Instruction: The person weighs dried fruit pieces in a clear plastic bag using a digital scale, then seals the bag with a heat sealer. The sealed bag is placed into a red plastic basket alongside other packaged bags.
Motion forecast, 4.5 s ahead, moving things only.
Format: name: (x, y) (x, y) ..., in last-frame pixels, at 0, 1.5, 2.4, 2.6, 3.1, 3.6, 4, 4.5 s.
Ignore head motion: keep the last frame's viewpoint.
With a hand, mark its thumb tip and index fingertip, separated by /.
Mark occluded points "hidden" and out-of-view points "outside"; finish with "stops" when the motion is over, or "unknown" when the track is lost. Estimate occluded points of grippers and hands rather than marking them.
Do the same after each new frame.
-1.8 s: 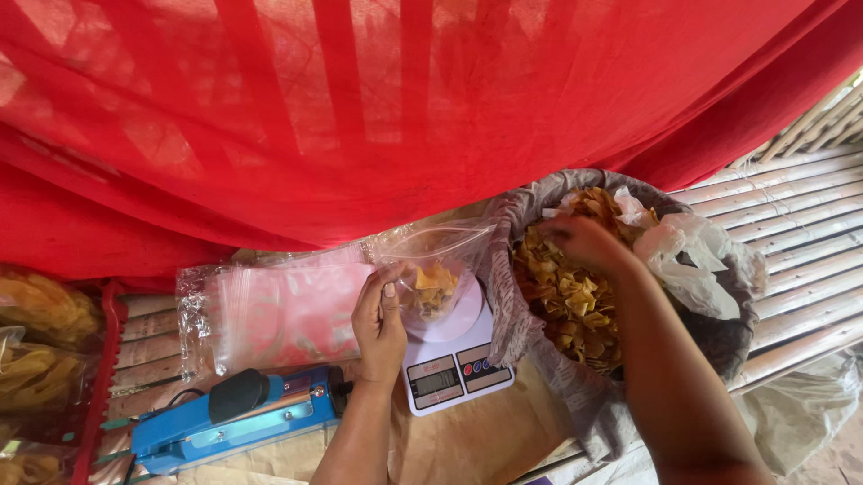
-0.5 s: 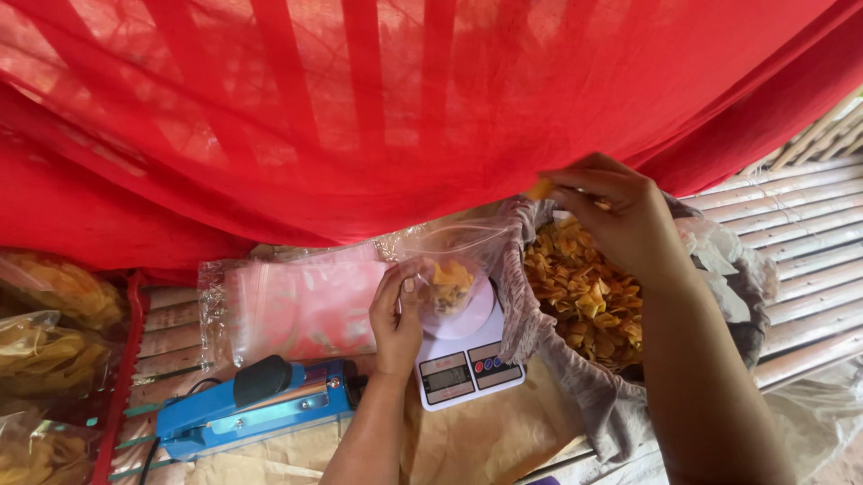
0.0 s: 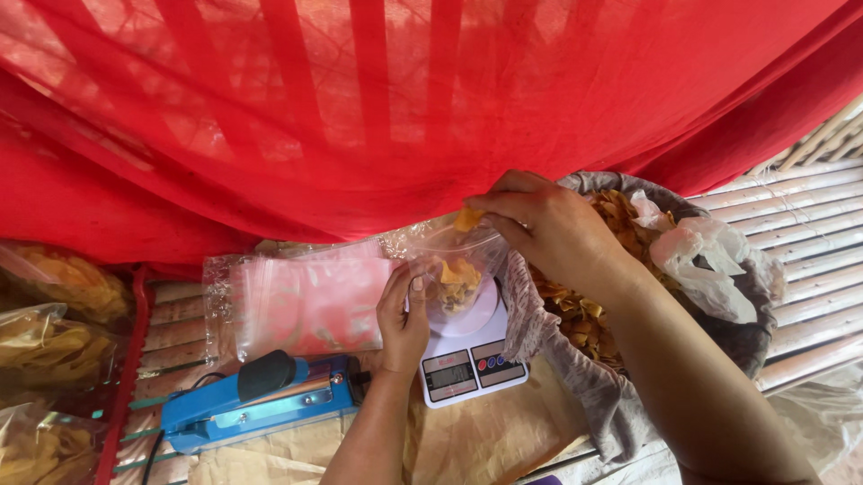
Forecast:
crumpled white paper liner: (700, 263) (700, 263) (683, 279) (696, 259) (702, 277) (706, 259) (708, 268) (699, 259)
right hand: (487, 224)/(470, 205) (636, 262)/(630, 247) (630, 243)/(628, 236) (636, 262)/(631, 259) (675, 262)/(670, 252) (652, 258)/(656, 250) (650, 252)/(651, 244) (635, 244)/(630, 228)

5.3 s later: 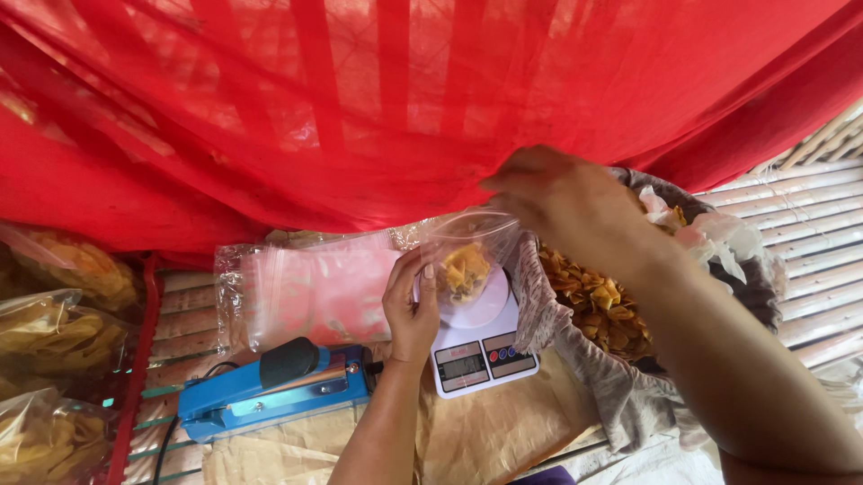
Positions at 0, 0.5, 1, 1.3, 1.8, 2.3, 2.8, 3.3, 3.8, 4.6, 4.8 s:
crumpled white paper liner: (715, 245) (715, 245) (715, 245) (728, 239) (688, 230) (722, 256) (706, 253) (708, 245) (703, 265) (697, 264) (688, 262)
right hand: (499, 199)/(495, 188) (573, 318)/(557, 280) (652, 270)/(640, 257) (625, 242)/(626, 193) (696, 223)/(693, 198) (691, 225)/(687, 201) (667, 229)/(669, 213) (704, 198)/(705, 189) (706, 243)/(702, 231) (692, 240)/(689, 234) (681, 249)/(680, 237)

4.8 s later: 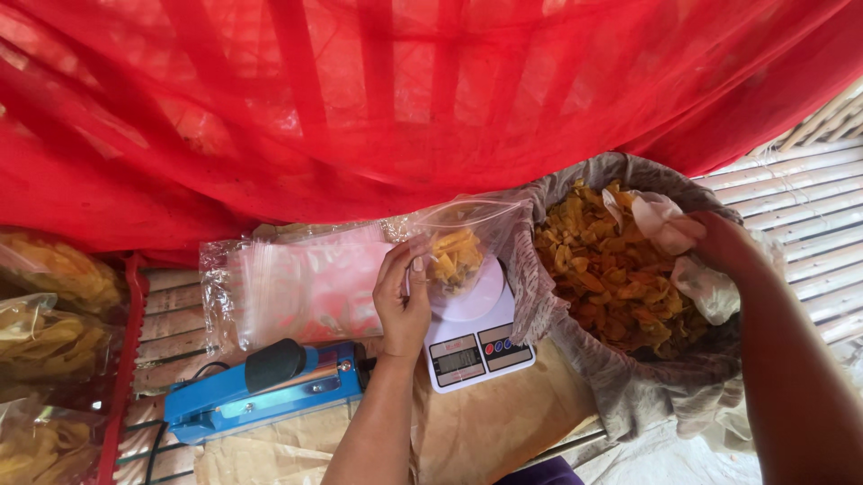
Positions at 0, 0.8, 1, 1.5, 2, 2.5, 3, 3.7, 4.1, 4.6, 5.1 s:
crumpled white paper liner: (688, 251) (711, 178) (700, 217) (716, 228) (696, 228) (703, 213) stops
dried fruit slice: hidden (791, 162) (779, 176) (754, 207) (687, 193) (589, 172) (466, 196) hidden hidden hidden hidden
dried fruit slice: hidden hidden hidden hidden hidden hidden hidden hidden (630, 209) (489, 181) (465, 232)
right hand: (680, 236)/(679, 224) (810, 157)/(801, 138) (767, 194)/(755, 197) (747, 229)/(753, 215) (670, 228)/(679, 210) (612, 179)/(614, 168) (483, 190)/(474, 176) (606, 160)/(603, 155) (642, 211)/(639, 206) (510, 170)/(503, 157) (552, 154)/(541, 143)

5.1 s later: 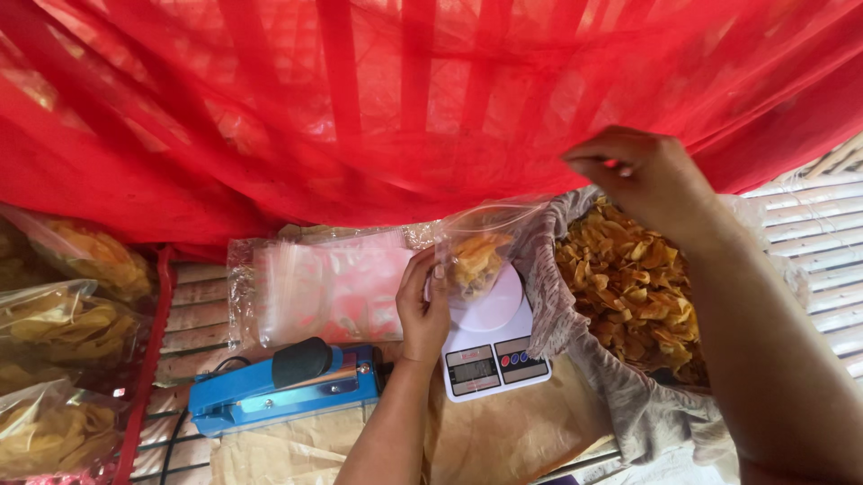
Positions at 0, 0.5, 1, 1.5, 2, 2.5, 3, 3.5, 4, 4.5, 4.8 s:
dried fruit slice: hidden hidden (512, 199) (500, 222) hidden hidden hidden hidden hidden hidden hidden
dried fruit slice: hidden hidden hidden hidden hidden hidden (627, 225) (503, 189) hidden hidden hidden
right hand: (580, 169)/(569, 158) (616, 238)/(618, 219) (542, 193)/(529, 185) (526, 219)/(508, 208) (548, 209)/(542, 183) (562, 218)/(548, 207) (627, 234)/(633, 229) (522, 188)/(510, 177) (630, 195)/(627, 183) (642, 221)/(645, 218) (625, 195)/(626, 191)

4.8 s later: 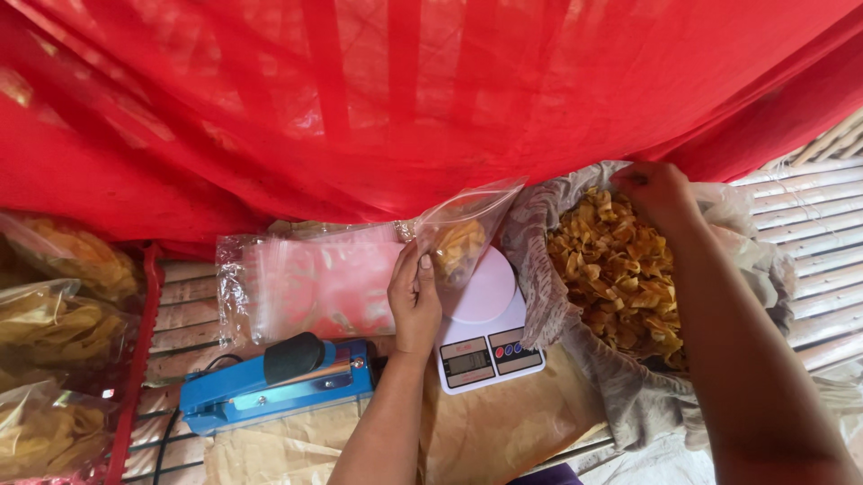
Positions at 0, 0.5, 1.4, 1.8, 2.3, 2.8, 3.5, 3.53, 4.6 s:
dried fruit slice: hidden (596, 192) (478, 200) hidden hidden hidden hidden hidden hidden
dried fruit slice: hidden hidden hidden hidden (580, 164) (474, 205) hidden hidden hidden
dried fruit slice: hidden hidden hidden hidden hidden hidden (588, 207) (589, 206) (534, 173)
right hand: (617, 185)/(618, 181) (606, 183)/(613, 179) (511, 196)/(487, 179) (578, 217)/(591, 210) (586, 170)/(591, 161) (502, 201)/(488, 188) (584, 218)/(596, 207) (583, 219)/(597, 206) (545, 179)/(554, 163)

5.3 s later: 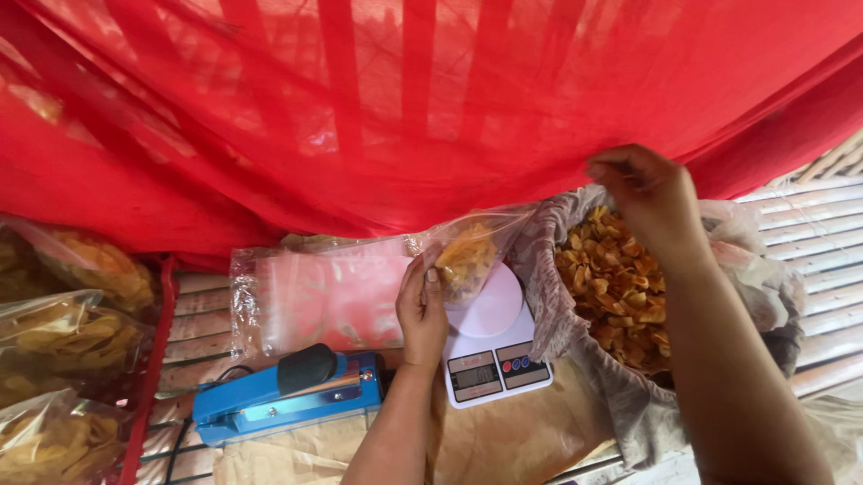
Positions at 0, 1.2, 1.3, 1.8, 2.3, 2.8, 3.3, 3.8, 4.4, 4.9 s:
dried fruit slice: hidden hidden hidden hidden hidden (571, 192) (498, 211) hidden hidden hidden
dried fruit slice: hidden hidden hidden hidden hidden hidden hidden hidden (634, 227) (596, 184)
right hand: (594, 175)/(594, 161) (538, 195)/(522, 184) (524, 203)/(510, 191) (618, 196)/(613, 190) (620, 236)/(617, 229) (600, 198)/(591, 179) (526, 210)/(503, 193) (590, 159)/(581, 145) (642, 217)/(639, 209) (615, 174)/(603, 161)

